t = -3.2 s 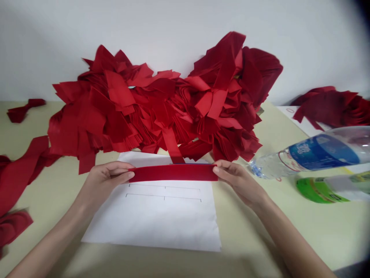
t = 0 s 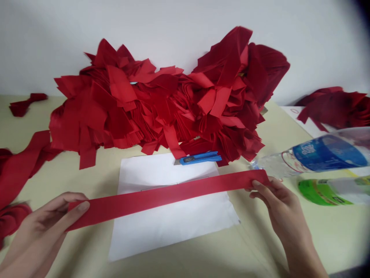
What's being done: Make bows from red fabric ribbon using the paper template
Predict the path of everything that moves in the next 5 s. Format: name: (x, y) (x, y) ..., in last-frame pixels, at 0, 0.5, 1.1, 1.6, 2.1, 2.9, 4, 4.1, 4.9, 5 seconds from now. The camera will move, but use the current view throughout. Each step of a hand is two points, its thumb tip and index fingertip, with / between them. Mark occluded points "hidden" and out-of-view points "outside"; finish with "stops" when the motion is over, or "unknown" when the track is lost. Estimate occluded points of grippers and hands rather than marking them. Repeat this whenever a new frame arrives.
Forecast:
red fabric ribbon strip: (171, 195) (171, 196) (181, 193) stops
right hand: (252, 182)/(252, 178) (251, 180)/(250, 177) (243, 182)/(243, 179) (250, 180)/(262, 177) (183, 199)/(178, 180) (185, 198)/(180, 184) (185, 193)/(179, 186) stops

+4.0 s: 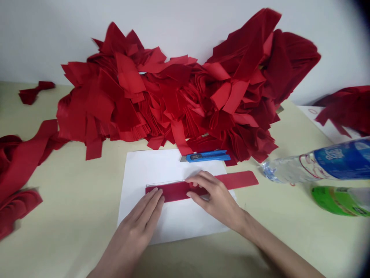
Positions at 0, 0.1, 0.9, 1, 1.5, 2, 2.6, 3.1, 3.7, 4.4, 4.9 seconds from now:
left hand: (140, 219)/(166, 200) (141, 219)/(164, 201) (137, 218)/(163, 203) (138, 218)/(163, 202) (142, 217)/(167, 200) (145, 217)/(167, 201) (158, 214)/(172, 195) (158, 217)/(172, 195) (157, 216)/(173, 194) (160, 214)/(173, 194) (159, 214)/(173, 195)
right hand: (191, 191)/(186, 184) (191, 191)/(186, 184) (192, 191)/(186, 183) (192, 191)/(186, 184) (190, 196)/(187, 188) (193, 194)/(188, 189) (196, 191)/(191, 188) (255, 181)/(259, 177) (243, 186)/(251, 176) (196, 198)/(187, 193) (186, 201)/(184, 192)

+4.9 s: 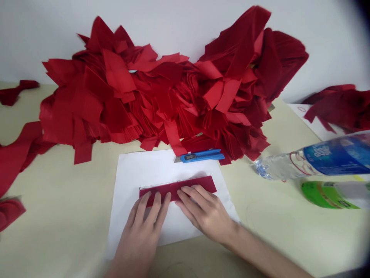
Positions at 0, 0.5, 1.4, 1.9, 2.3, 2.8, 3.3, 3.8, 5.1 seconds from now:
left hand: (153, 217)/(167, 196) (154, 216)/(167, 196) (153, 218)/(169, 196) (148, 220)/(169, 196) (152, 218)/(169, 197) (154, 214)/(164, 195) (155, 216)/(169, 195) (149, 219)/(170, 196) (170, 176)/(174, 183)
right hand: (180, 202)/(179, 194) (180, 201)/(177, 192) (182, 205)/(177, 196) (211, 197)/(205, 190) (187, 204)/(182, 197) (182, 198)/(176, 197) (180, 201)/(171, 197) (216, 187)/(210, 184) (184, 203)/(179, 202)

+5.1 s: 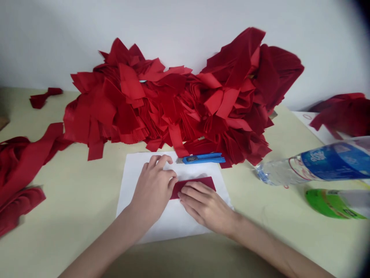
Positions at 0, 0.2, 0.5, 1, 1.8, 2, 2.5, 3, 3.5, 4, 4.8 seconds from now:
left hand: (172, 175)/(176, 181) (173, 178)/(173, 187) (172, 182)/(170, 188) (166, 185)/(173, 189) (177, 182)/(177, 195) (176, 176)/(174, 190) (175, 202)/(178, 211) (178, 197)/(181, 203) (172, 187)/(173, 198) (172, 181)/(170, 192) (170, 182)/(170, 191)
right hand: (184, 201)/(179, 200) (184, 201)/(180, 200) (186, 202)/(181, 201) (180, 186)/(178, 187) (185, 190)/(184, 188) (193, 184)/(196, 185) (187, 209)/(191, 208) (186, 193)/(186, 200) (186, 187)/(186, 192) (184, 182)/(189, 190) (184, 181)/(185, 183)

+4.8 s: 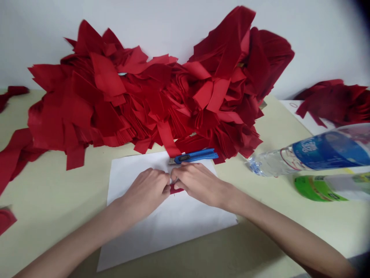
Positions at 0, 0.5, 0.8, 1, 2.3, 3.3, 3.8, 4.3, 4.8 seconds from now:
left hand: (162, 184)/(162, 194) (166, 194)/(164, 200) (165, 193)/(166, 199) (165, 193)/(168, 196) (167, 190)/(167, 196) (170, 189)/(165, 198) (173, 190)/(167, 199) (165, 199)/(164, 204) (170, 194)/(169, 201)
right hand: (177, 181)/(178, 183) (179, 187)/(182, 191) (179, 191)/(181, 193) (180, 191)/(179, 193) (178, 189)/(179, 189) (176, 191)/(180, 189) (178, 191)/(177, 191) (178, 197)/(179, 197) (176, 198)/(177, 195)

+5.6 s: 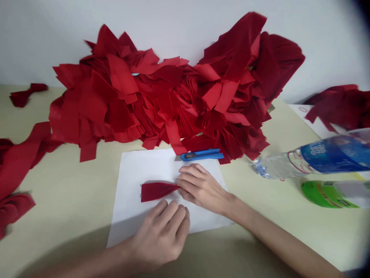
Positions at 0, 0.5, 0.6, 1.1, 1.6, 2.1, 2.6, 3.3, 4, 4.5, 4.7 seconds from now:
red fabric ribbon strip: (176, 187) (176, 185) (175, 185) (177, 185) (182, 183) (184, 183) (181, 184) (178, 185) stops
left hand: (181, 217)/(186, 213) (172, 189)/(173, 194) (173, 184)/(174, 184) (178, 183)/(173, 193) (173, 182)/(175, 192) (176, 184)/(176, 194) (174, 183)/(175, 191) stops
right hand: (181, 185)/(177, 185) (180, 184)/(178, 184) (180, 185)/(178, 184) (180, 184)/(179, 186) (204, 171)/(198, 167) (216, 173)/(214, 175) (186, 191)/(182, 182) (183, 185)/(179, 187) stops

